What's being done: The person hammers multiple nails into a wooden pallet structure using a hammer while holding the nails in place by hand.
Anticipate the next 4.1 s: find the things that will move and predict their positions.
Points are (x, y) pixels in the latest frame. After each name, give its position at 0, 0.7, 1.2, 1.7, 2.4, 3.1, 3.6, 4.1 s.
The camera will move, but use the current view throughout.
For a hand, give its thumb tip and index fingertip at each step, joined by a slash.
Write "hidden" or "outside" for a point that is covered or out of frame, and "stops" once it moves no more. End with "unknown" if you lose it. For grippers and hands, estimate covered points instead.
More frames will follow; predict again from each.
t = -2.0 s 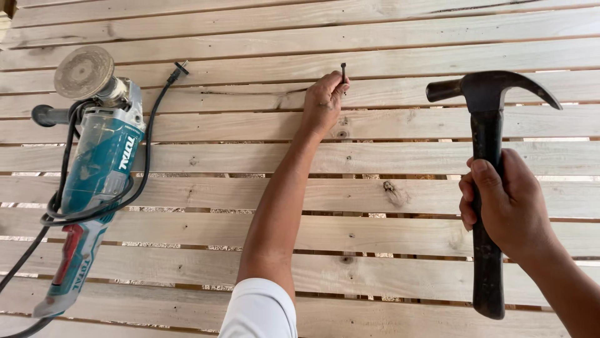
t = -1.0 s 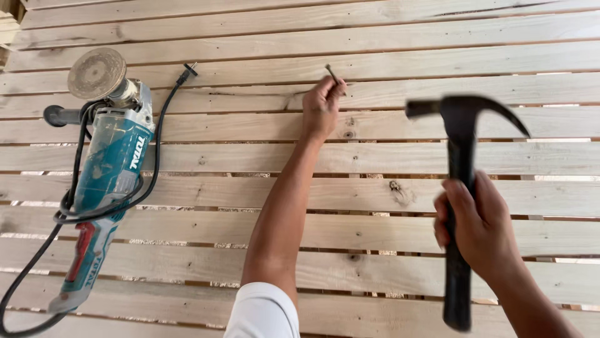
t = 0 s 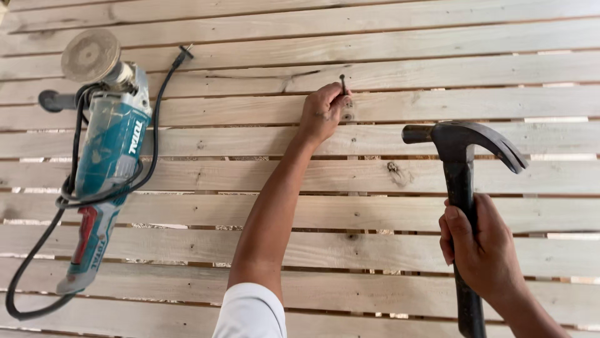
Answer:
black claw hammer: (461, 205) (468, 133) (436, 99) (472, 230) (466, 229) (450, 163) (481, 268) (472, 280)
long metal nail: (344, 87) (352, 96) (356, 100) (335, 112) (355, 124) (359, 132) (353, 158) (353, 157)
left hand: (349, 90)/(348, 91) (356, 103)/(354, 100) (358, 103)/(353, 101) (345, 115)/(348, 118) (358, 131)/(357, 127) (359, 137)/(358, 131) (354, 157)/(352, 157) (355, 162)/(354, 158)
right hand: (451, 206)/(448, 213) (446, 141)/(455, 148) (422, 110)/(440, 107) (461, 230)/(464, 244) (450, 233)/(453, 240) (418, 177)/(439, 176) (470, 270)/(465, 278) (458, 282)/(459, 292)

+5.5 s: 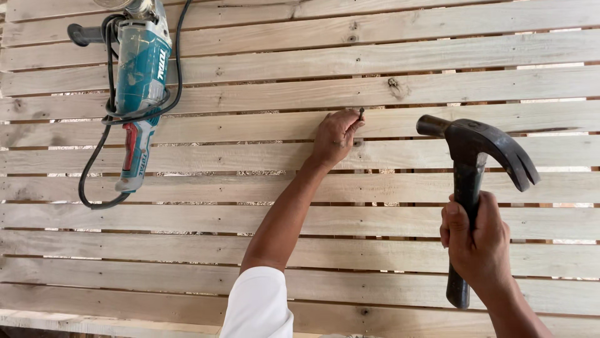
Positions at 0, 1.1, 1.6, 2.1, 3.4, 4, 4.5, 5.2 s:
black claw hammer: (466, 197) (476, 228) (511, 220) (439, 209) (472, 280) (446, 219) (505, 279) (474, 296)
long metal nail: (361, 115) (368, 148) (369, 149) (365, 151) (378, 155) (378, 161) (382, 178) (372, 193)
left hand: (363, 121)/(359, 121) (371, 152)/(369, 149) (370, 152)/(369, 149) (365, 154)/(364, 154) (379, 164)/(377, 159) (379, 170)/(377, 164) (381, 173)/(382, 174) (375, 202)/(373, 196)
right hand: (452, 204)/(453, 206) (461, 232)/(460, 234) (488, 230)/(492, 228) (428, 213)/(440, 220) (465, 282)/(456, 277) (435, 222)/(442, 226) (498, 276)/(489, 278) (465, 297)/(459, 299)

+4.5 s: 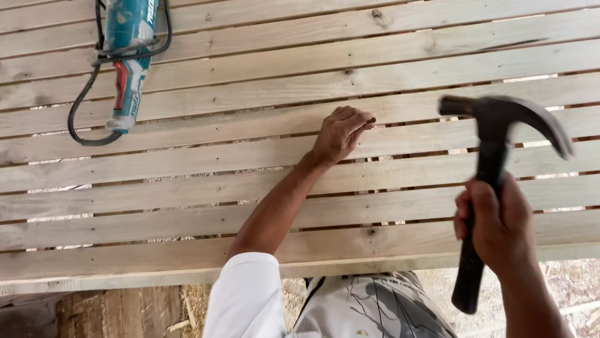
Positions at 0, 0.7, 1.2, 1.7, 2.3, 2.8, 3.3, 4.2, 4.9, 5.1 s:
black claw hammer: (487, 183) (461, 206) (535, 177) (453, 175) (475, 225) (455, 233) (526, 245) (461, 226) (447, 245) (466, 248)
long metal nail: (369, 121) (360, 134) (361, 138) (361, 143) (346, 140) (357, 159) (359, 159) (363, 184) stops
left hand: (368, 116)/(369, 117) (364, 143)/(362, 138) (364, 146)/(361, 140) (360, 150)/(358, 145) (357, 148)/(359, 149) (360, 165)/(358, 163) (361, 167)/(359, 162) (363, 181)/(362, 179) (365, 190)/(362, 186) (364, 193)/(364, 187)
right hand: (481, 180)/(473, 187) (451, 207)/(448, 212) (487, 183)/(478, 186) (431, 183)/(435, 200) (470, 225)/(459, 228) (445, 235)/(442, 240) (515, 231)/(492, 231) (450, 228)/(447, 231) (436, 248)/(435, 250) (457, 253)/(452, 255)

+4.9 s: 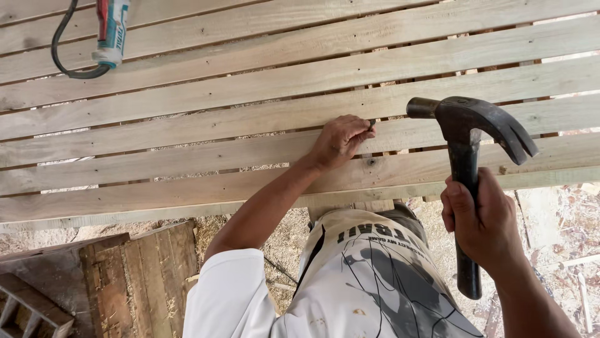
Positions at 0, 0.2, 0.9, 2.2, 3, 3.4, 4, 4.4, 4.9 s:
black claw hammer: (465, 180) (486, 179) (462, 173) (515, 222) (454, 212) (597, 250) (497, 299) (492, 286) (486, 271)
long metal nail: (370, 125) (372, 127) (373, 132) (375, 166) (377, 159) (367, 102) (385, 154) (393, 179) (401, 202)
left hand: (375, 133)/(372, 129) (374, 136)/(373, 130) (373, 134)/(373, 133) (375, 170)/(380, 167) (375, 165)/(381, 163) (376, 111)/(384, 114) (331, 206)/(342, 209) (350, 235)/(355, 239) (408, 208)/(410, 210)
right hand: (452, 183)/(451, 188) (476, 185)/(470, 189) (432, 180)/(446, 185) (486, 240)/(484, 240) (442, 226)/(451, 228) (568, 258)/(554, 259) (479, 291)/(479, 274) (466, 295)/(466, 288) (474, 272)/(473, 273)

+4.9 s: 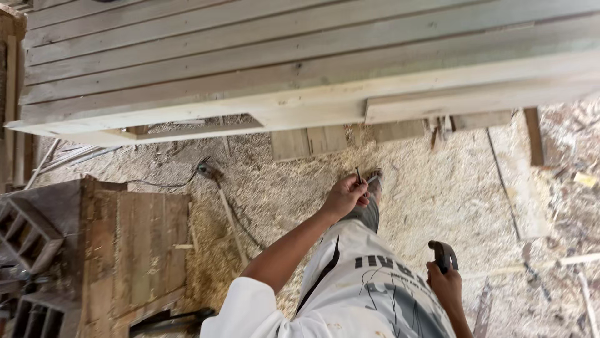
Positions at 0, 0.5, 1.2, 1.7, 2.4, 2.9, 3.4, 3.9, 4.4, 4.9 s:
black claw hammer: (442, 266) (597, 135) outside outside outside outside outside outside outside outside
long metal nail: (359, 177) (419, 38) outside outside outside hidden hidden hidden hidden hidden
left hand: (365, 184)/(367, 187) (424, 49)/(428, 46) outside outside outside outside outside outside outside outside
right hand: (430, 265)/(430, 267) (577, 136)/(566, 136) outside outside outside outside outside outside outside outside

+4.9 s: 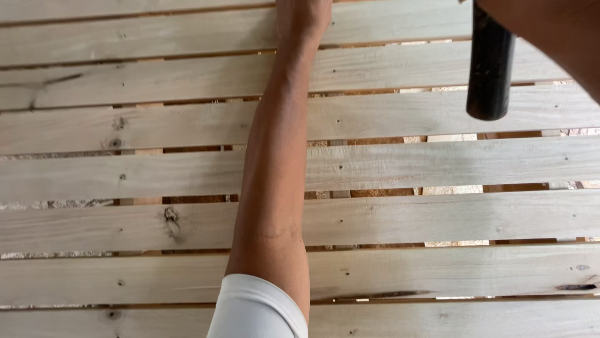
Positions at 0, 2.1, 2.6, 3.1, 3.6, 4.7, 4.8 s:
black claw hammer: (493, 38) (485, 91) (483, 156) (486, 150) (475, 7) (476, 150) (495, 181)
long metal nail: hidden hidden outside (298, 2) (302, 7) (261, 20) (287, 48)
right hand: (445, 7)/(452, 27) (469, 66)/(466, 82) (482, 136)/(468, 146) (477, 140)/(470, 150) outside (462, 144)/(458, 162) (483, 169)/(474, 183)

